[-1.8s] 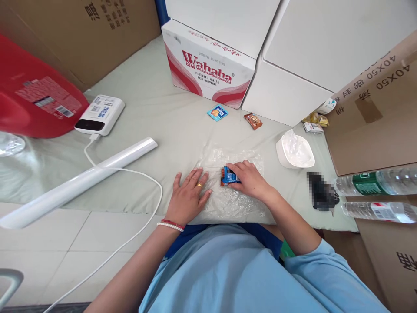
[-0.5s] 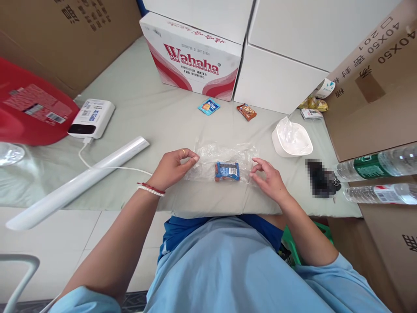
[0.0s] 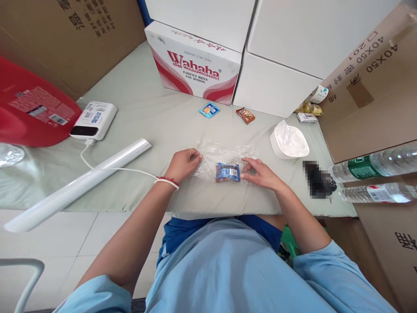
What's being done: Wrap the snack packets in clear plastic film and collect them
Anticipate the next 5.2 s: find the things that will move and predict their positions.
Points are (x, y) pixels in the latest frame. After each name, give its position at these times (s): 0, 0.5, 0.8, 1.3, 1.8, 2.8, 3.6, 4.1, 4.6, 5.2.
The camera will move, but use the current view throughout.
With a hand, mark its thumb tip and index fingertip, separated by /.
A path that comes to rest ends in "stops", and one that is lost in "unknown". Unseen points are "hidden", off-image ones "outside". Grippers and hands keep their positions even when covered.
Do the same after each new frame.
stacked blue and brown snack packets: (228, 172) (228, 172) (228, 172) (231, 171) (229, 171) (222, 171) (221, 169) (230, 169) (226, 164) (227, 164)
clear plastic film sheet: (225, 163) (223, 164) (225, 164) (232, 165) (232, 166) (216, 167) (225, 170) (238, 169) (236, 166) (236, 164)
left hand: (202, 157)/(200, 161) (188, 151)/(184, 144) (231, 203)/(243, 196) (229, 175)/(228, 167) (227, 174)/(228, 167) (206, 168)/(200, 157) (204, 161)/(196, 161) (224, 169)/(226, 168) (237, 172)/(233, 169) (232, 176)/(234, 166)
right hand: (242, 174)/(241, 162) (241, 167)/(246, 167) (240, 166)/(245, 167) (245, 167)/(247, 166) (232, 149)/(233, 140) (229, 178)/(216, 173) (220, 186)/(214, 173) (222, 191)/(218, 179) (237, 187)/(229, 186) (246, 158)/(248, 161)

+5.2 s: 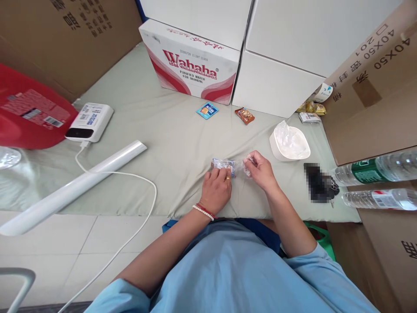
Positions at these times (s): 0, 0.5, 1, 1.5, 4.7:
stacked blue and brown snack packets: (223, 167) (207, 166) (217, 166) (223, 174) hidden
clear plastic film sheet: (232, 167) (208, 165) (218, 167) (224, 173) hidden
left hand: (228, 179)/(231, 169) (205, 174)/(206, 166) (217, 173)/(220, 169) (229, 199)/(234, 201) (204, 194)/(209, 194)
right hand: (242, 160)/(245, 163) (212, 165)/(212, 166) (218, 173)/(222, 171) (235, 176)/(233, 174) (312, 104)/(312, 108)

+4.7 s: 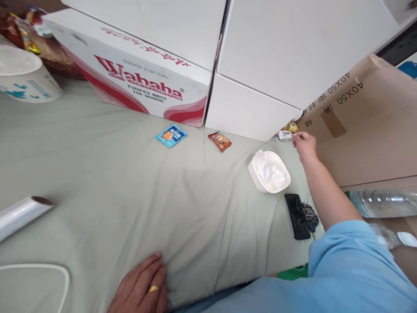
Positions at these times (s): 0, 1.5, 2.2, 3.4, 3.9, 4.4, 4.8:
white paper cup with blue leaf print: (26, 76) outside (216, 191) (192, 229) (189, 198) stops
crumpled clear film wad: (14, 59) outside (216, 192) (200, 233) (306, 174) (265, 166) (266, 169)
left hand: (161, 272)/(169, 271) (72, 97)/(53, 86) (201, 206)/(208, 207) (166, 249)/(163, 225) (158, 252)/(156, 230) (170, 240)/(178, 222) (161, 244)/(170, 228)
right hand: (291, 133)/(290, 136) (247, 217)/(245, 212) (250, 216)/(246, 212) (201, 241)/(193, 227) (307, 176)/(305, 171) (265, 175)/(268, 171) (216, 215)/(222, 188)

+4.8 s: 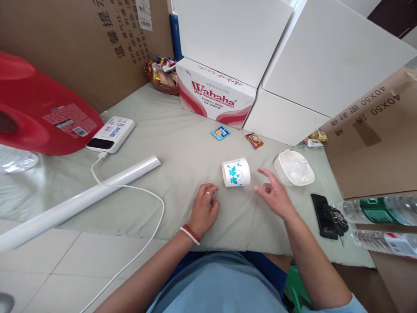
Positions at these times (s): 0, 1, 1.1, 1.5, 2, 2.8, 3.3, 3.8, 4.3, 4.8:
white paper cup with blue leaf print: (236, 173) (258, 172) (258, 173) (257, 172) (257, 172) (269, 169) (270, 170) hidden hidden hidden
pink translucent plastic plate: (165, 84) (166, 81) (166, 81) (158, 99) (164, 118) (254, 121) (260, 200) (242, 205) (241, 203) (260, 201)
pile of assorted snack packets: (163, 71) (160, 71) (160, 71) (153, 88) (159, 107) (241, 137) (231, 137) stops
left hand: (214, 201)/(220, 191) (177, 98)/(176, 84) (178, 100)/(176, 88) (170, 113)/(164, 104) (175, 134)/(173, 134) (228, 121)/(228, 131) (228, 208)/(222, 210) (213, 234)/(219, 227) (209, 231)/(217, 221) (235, 229)/(241, 230)
right hand: (255, 186)/(258, 171) (259, 190)/(257, 184) (257, 190)/(256, 185) (258, 187)/(255, 184) (262, 187)/(257, 186) (273, 183)/(268, 183) (275, 183)/(270, 181) unknown

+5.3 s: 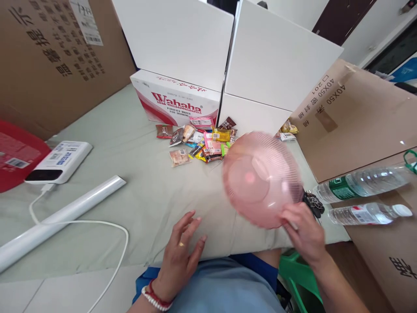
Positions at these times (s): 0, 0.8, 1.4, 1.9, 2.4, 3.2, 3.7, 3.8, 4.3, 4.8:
pink translucent plastic plate: (262, 180) (294, 153) (297, 153) stops
white square plastic bowl: (269, 166) (269, 166) (269, 166) (269, 166) (262, 148) stops
crumpled clear film wad: (271, 163) (271, 163) (273, 162) (235, 192) (235, 192) (262, 143) stops
crumpled clear film sheet: hidden hidden (286, 155) (206, 222) (203, 227) (202, 228) (199, 231) (197, 230) (214, 213) (218, 213)
left hand: (199, 235)/(201, 221) (197, 237)/(204, 229) (197, 238)/(202, 231) (208, 219)/(210, 216) (200, 230)/(206, 225) (199, 231)/(206, 226) (200, 231)/(201, 221) (198, 232)/(196, 218) (213, 219)/(209, 209) (212, 213)/(212, 212)
right hand: (282, 217)/(277, 214) (293, 165)/(293, 164) (286, 170)/(287, 169) (259, 194)/(265, 178) (254, 158)/(259, 146) (269, 145)/(265, 141) (261, 145)/(261, 145) (266, 142)/(268, 139) (218, 216)/(219, 209) (224, 210)/(224, 209)

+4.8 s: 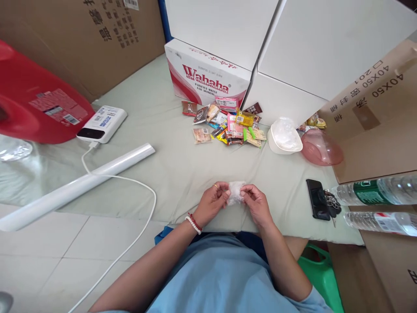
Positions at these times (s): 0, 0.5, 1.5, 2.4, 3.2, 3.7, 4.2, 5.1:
crumpled clear film sheet: (235, 192) (237, 190) (241, 186) (236, 184) (247, 180) (230, 177) (233, 182) (233, 199)
left hand: (231, 191)/(229, 190) (229, 189)/(225, 197) (229, 165)/(224, 170) (218, 158)/(214, 162) (218, 172)/(217, 170) (221, 166)/(222, 169) (215, 160)/(211, 157) (221, 173)/(222, 173)
right hand: (242, 190)/(241, 190) (250, 191)/(249, 192) (263, 188)/(262, 189) (266, 191)/(266, 193) (284, 190)/(286, 190) (238, 175)/(234, 174) (243, 217)/(233, 206) (267, 197)/(266, 201)

